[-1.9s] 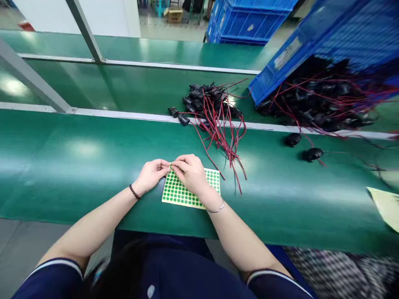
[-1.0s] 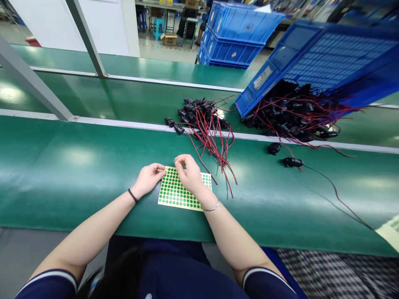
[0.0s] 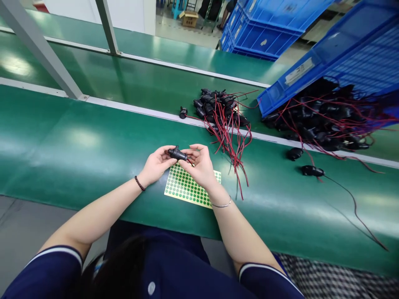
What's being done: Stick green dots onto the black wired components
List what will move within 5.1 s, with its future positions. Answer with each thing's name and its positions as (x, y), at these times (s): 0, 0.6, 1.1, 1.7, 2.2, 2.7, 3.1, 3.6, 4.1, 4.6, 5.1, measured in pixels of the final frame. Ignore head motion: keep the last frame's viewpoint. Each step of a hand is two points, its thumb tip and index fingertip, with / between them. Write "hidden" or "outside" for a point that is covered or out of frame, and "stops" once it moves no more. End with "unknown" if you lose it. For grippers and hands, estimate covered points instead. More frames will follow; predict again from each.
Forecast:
black component with red wire: (177, 154) (170, 154) (172, 163) (173, 165) (165, 154) (170, 159) (171, 162) (167, 156) (172, 159) (172, 163) (173, 167)
green dot sticker: hidden (183, 155) hidden hidden (174, 160) (175, 160) (176, 160) (176, 160) (182, 162) (180, 168) (178, 169)
left hand: (178, 161)/(175, 148) (175, 161)/(169, 151) (175, 169)/(170, 159) (173, 173)/(171, 161) (174, 160)/(162, 153) (179, 167)/(169, 156) (179, 169)/(169, 158) (178, 161)/(165, 154) (178, 167)/(171, 155) (174, 175)/(173, 160) (174, 174)/(174, 162)
right hand: (178, 161)/(190, 150) (191, 155)/(186, 156) (190, 155)/(180, 167) (187, 157)/(177, 170) (174, 163)/(175, 162) (177, 169)/(180, 170) (178, 170)/(180, 169) (175, 163)/(177, 165) (182, 162)/(185, 166) (180, 169)/(184, 171) (178, 170)/(183, 172)

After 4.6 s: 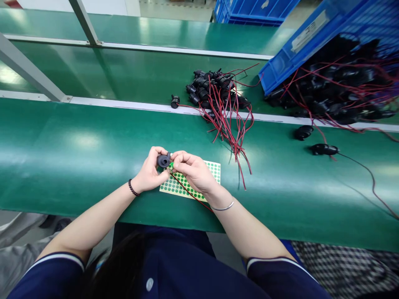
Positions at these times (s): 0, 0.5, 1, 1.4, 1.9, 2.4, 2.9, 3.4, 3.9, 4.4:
green dot sticker: (171, 164) (170, 166) (171, 166) (171, 166) (171, 165) (170, 164) (168, 163) (167, 162) (165, 161) (166, 158)
left hand: (168, 172)/(166, 156) (168, 171)/(167, 158) (168, 172)/(168, 159) (169, 172)/(168, 159) (169, 171)/(169, 160) (170, 170)/(166, 158) (163, 158)/(160, 155) (160, 157)/(159, 155) (158, 152)/(164, 157) (161, 154)/(164, 156)
right hand: (172, 166)/(176, 168) (170, 167)/(177, 168) (171, 167)/(177, 168) (170, 168)/(178, 163) (169, 168)/(176, 164) (168, 168)/(176, 165) (173, 163)/(173, 165) (174, 163)/(174, 164) (172, 168)/(166, 160) (172, 168)/(164, 158)

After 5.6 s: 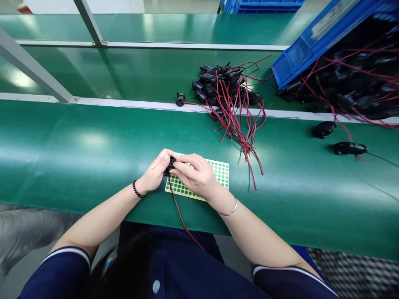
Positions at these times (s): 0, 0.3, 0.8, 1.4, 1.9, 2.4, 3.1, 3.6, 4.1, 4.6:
green dot sticker: hidden hidden hidden hidden hidden hidden (174, 171) (173, 165) (174, 163) (177, 168)
left hand: (166, 154)/(176, 160) (166, 156)/(175, 159) (165, 167)/(173, 159) (173, 180)/(178, 163) (170, 181)/(176, 165) (168, 181)/(175, 165) (161, 167)/(171, 163) (162, 158)/(172, 161) (165, 158)/(173, 160) (164, 167)/(172, 160)
right hand: (172, 169)/(173, 169) (171, 168)/(172, 167) (177, 167)/(176, 157) (177, 171)/(179, 162) (177, 173)/(177, 163) (178, 174)/(179, 164) (179, 170)/(178, 163) (178, 163)/(177, 161) (175, 165)/(175, 159) (177, 168)/(178, 158)

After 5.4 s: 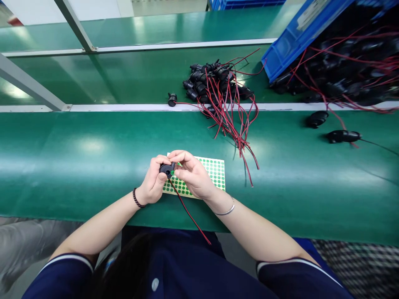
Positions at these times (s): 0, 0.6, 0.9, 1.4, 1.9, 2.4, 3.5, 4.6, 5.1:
green dot sticker: (172, 172) hidden hidden hidden hidden (166, 165) hidden (172, 162) (173, 162)
left hand: (161, 176)/(169, 164) (164, 178)/(171, 166) (162, 177)/(170, 165) (164, 178)/(171, 165) (162, 181)/(169, 166) (154, 160)/(165, 160) (170, 158)/(170, 159) (172, 164)/(172, 158) (173, 165)/(173, 158)
right hand: (171, 173)/(173, 163) (170, 172)/(175, 165) (171, 172)/(174, 164) (169, 175)/(174, 164) (172, 175)/(174, 166) (172, 164)/(172, 160) (173, 160)/(176, 162) (175, 161)/(174, 164) (176, 161)/(175, 163)

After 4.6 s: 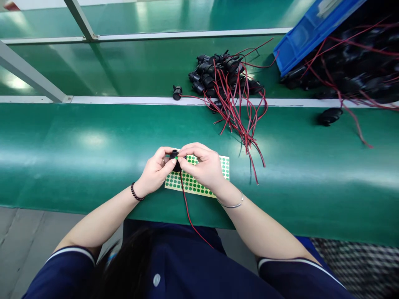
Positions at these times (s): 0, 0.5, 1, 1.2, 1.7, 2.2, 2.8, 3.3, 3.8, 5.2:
sheet of green dot stickers: (198, 174) (198, 174) (198, 174) (198, 174) (198, 174) (198, 174) (198, 174) (198, 174) (197, 175) (183, 161)
black component with red wire: (175, 161) (177, 161) (176, 161) (176, 161) (176, 159) (173, 158) (104, 125) (92, 125) stops
left hand: (177, 160)/(176, 154) (177, 160)/(177, 153) (176, 159)/(176, 153) (177, 160)/(176, 152) (178, 161)/(175, 151) (169, 153)/(174, 141) (113, 127)/(99, 115) (99, 124)/(82, 115) (174, 155)/(179, 151) (169, 145)/(169, 136)
right hand: (180, 157)/(178, 159) (181, 156)/(180, 158) (182, 157)/(179, 158) (180, 158)/(179, 158) (182, 156)/(180, 156) (192, 154)/(190, 147) (191, 143)/(188, 139) (175, 153)/(176, 147) (176, 153)/(175, 149) (184, 155)/(185, 136)

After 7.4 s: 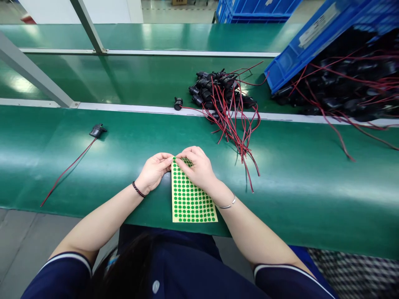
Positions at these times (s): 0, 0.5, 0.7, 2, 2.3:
black component with red wire: (178, 104) (178, 104) (178, 104) (159, 144) (170, 158)
green dot sticker: (175, 158) (176, 159) (177, 159) (183, 153) (182, 159)
left hand: (176, 158)/(172, 158) (177, 159)/(174, 158) (178, 159)/(175, 159) (152, 139)/(153, 139) (164, 156)/(166, 151)
right hand: (177, 159)/(176, 159) (179, 159)/(178, 160) (179, 160)/(178, 162) (186, 152)/(185, 153) (183, 159)/(183, 160)

